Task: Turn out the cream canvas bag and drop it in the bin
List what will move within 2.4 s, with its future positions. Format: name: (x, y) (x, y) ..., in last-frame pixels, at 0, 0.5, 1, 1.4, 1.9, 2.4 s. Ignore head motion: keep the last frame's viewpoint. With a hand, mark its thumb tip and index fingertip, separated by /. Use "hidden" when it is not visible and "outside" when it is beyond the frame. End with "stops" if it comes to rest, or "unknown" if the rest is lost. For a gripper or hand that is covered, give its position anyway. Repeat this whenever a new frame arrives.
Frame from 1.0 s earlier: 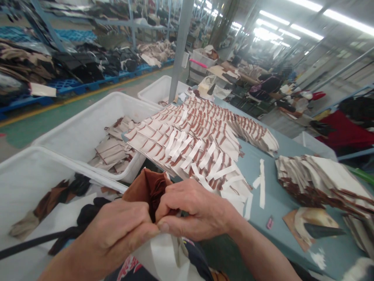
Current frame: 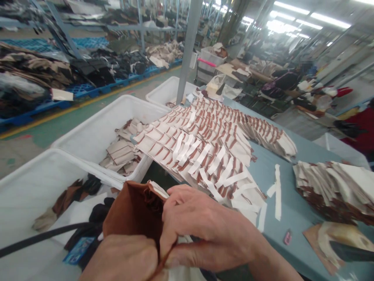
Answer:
cream canvas bag with brown lining: (143, 226) (150, 232) (184, 238) (178, 239) (165, 246) (162, 250)
right hand: outside/(164, 263) (171, 232)/(175, 216) (169, 219)/(184, 211) (172, 221)/(187, 204) (163, 259)/(178, 219) (161, 254)/(177, 225)

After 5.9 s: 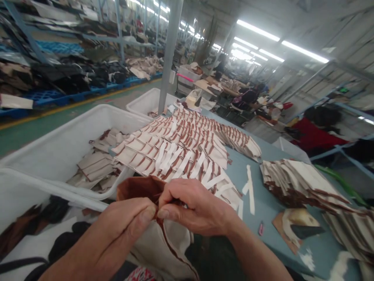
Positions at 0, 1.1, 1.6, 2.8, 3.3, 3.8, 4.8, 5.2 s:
cream canvas bag with brown lining: (161, 234) (151, 256) (152, 261) (159, 257) (156, 255) (149, 250) (154, 230) (154, 229)
right hand: (150, 217)/(166, 218) (155, 242)/(165, 231) (145, 240)/(155, 241) (164, 219)/(163, 227) (160, 219)/(160, 227) (146, 220)/(150, 224) (147, 214)/(154, 210) (154, 213)/(155, 214)

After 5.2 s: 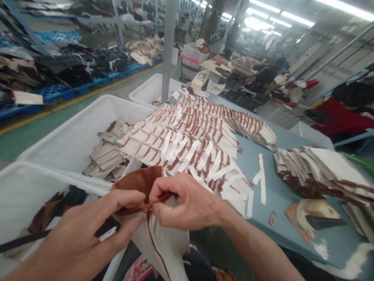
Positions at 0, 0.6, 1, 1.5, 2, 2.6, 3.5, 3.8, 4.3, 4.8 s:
cream canvas bag with brown lining: (157, 230) (157, 242) (151, 241) (136, 238) (146, 242) (156, 242) (154, 246) (154, 246) (145, 252) (145, 255)
right hand: (156, 212)/(157, 212) (149, 217)/(155, 218) (140, 224)/(153, 215) (132, 226)/(147, 206) (122, 261)/(160, 209) (128, 268)/(167, 207) (146, 237)/(168, 215) (145, 233)/(163, 215) (149, 219)/(160, 221) (141, 228)/(152, 219)

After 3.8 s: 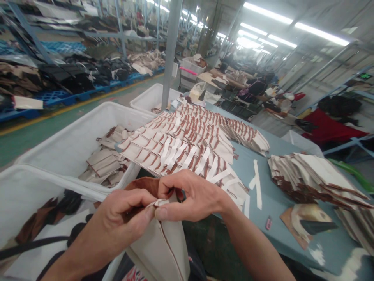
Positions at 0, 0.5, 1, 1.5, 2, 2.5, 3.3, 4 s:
cream canvas bag with brown lining: (159, 234) (152, 238) (151, 241) (159, 241) (155, 239) (156, 239) (147, 231) (157, 215)
left hand: (151, 205)/(156, 222) (148, 208)/(143, 230) (141, 207)/(136, 224) (140, 202)/(143, 214) (131, 218)/(152, 216) (133, 215)/(139, 205) (139, 195)/(132, 220) (148, 186)/(130, 207)
right hand: (152, 221)/(167, 207) (155, 210)/(164, 213) (148, 218)/(157, 211) (154, 208)/(167, 205) (138, 227)/(166, 213) (158, 213)/(154, 220) (152, 204)/(154, 211) (149, 189)/(160, 195)

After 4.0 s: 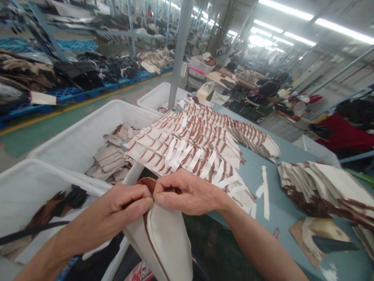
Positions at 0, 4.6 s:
cream canvas bag with brown lining: (161, 233) (196, 201)
right hand: (153, 202)/(164, 209) (180, 187)/(184, 191)

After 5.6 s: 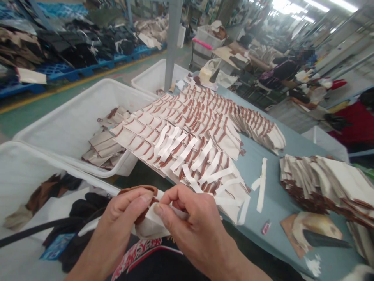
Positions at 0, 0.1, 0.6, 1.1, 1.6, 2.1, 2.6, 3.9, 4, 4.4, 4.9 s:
cream canvas bag with brown lining: (149, 219) (148, 218) (137, 216) (134, 212) (134, 213) (144, 241) (143, 264) (131, 263) (131, 262) (131, 264) (124, 262)
left hand: (148, 193)/(150, 210) (148, 194)/(147, 214) (146, 194)/(142, 210) (135, 187)/(141, 207) (134, 214)/(144, 212) (119, 232)/(123, 243) (106, 256)/(134, 243) (108, 242)/(116, 251) (106, 240)/(114, 250) (119, 237)/(108, 257) (113, 237)/(112, 249)
right hand: (156, 205)/(162, 214) (155, 202)/(160, 210) (147, 199)/(153, 205) (144, 197)/(149, 197) (150, 200)/(127, 197) (139, 224)/(141, 228) (132, 238)/(138, 244) (118, 240)/(122, 242) (117, 239)/(123, 239) (109, 247)/(117, 238) (117, 244)/(100, 241)

